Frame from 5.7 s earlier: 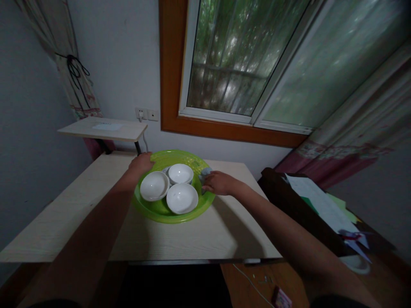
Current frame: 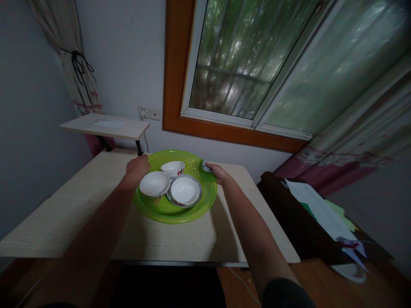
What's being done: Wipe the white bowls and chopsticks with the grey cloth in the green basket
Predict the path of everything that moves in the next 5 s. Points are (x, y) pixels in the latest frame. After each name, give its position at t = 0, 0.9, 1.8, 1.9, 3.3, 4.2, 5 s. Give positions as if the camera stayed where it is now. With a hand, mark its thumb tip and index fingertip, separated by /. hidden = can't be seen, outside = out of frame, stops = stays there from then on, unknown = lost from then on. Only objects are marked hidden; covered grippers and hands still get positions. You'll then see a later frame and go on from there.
grey cloth: (206, 166) (211, 172) (214, 168) (217, 174) (220, 186) (217, 176) (212, 164)
right hand: (205, 165)/(201, 168) (205, 176)/(213, 166) (215, 169)/(209, 167) (218, 174)/(211, 173) (221, 184)/(211, 180) (225, 174)/(211, 171) (210, 162)/(204, 161)

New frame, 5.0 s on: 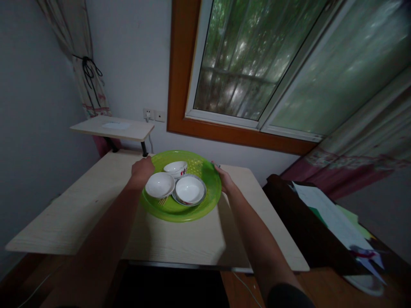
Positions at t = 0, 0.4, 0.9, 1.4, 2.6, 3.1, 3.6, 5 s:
grey cloth: (216, 166) (219, 174) (220, 185) (218, 171) (217, 168) (221, 179) (222, 173) (219, 170)
right hand: (214, 164)/(208, 163) (217, 170)/(209, 169) (222, 181)/(210, 178) (217, 167)/(207, 170) (217, 163)/(210, 163) (222, 178)/(217, 173) (217, 171)/(213, 169) (224, 164)/(213, 165)

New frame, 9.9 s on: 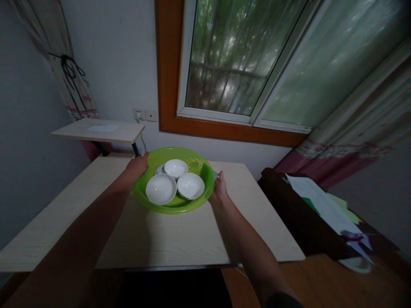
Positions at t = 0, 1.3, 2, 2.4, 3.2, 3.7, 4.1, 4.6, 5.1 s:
grey cloth: (216, 175) (215, 174) (207, 168) (211, 171) (211, 163) (216, 179) (212, 165) (215, 169) (216, 178)
right hand: (219, 170)/(205, 169) (215, 170)/(208, 167) (212, 165)/(205, 164) (207, 175)/(210, 165) (212, 162)/(205, 160) (218, 180)/(212, 173) (214, 162)/(205, 162) (214, 164)/(203, 168) (221, 173)/(204, 172)

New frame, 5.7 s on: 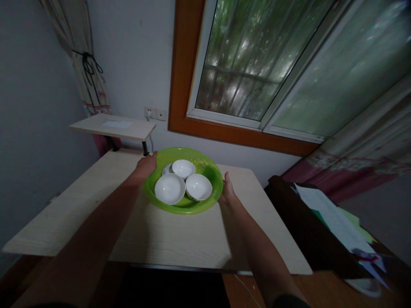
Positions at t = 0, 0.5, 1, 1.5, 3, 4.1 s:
left hand: (156, 164)/(156, 152) (156, 165)/(157, 153) (156, 164)/(156, 152) (157, 164)/(156, 153) (159, 166)/(160, 156) (159, 180)/(147, 170)
right hand: (226, 172)/(209, 173) (229, 187)/(217, 182) (223, 168)/(207, 170) (228, 186)/(218, 181) (230, 181)/(218, 178) (230, 175)/(214, 172)

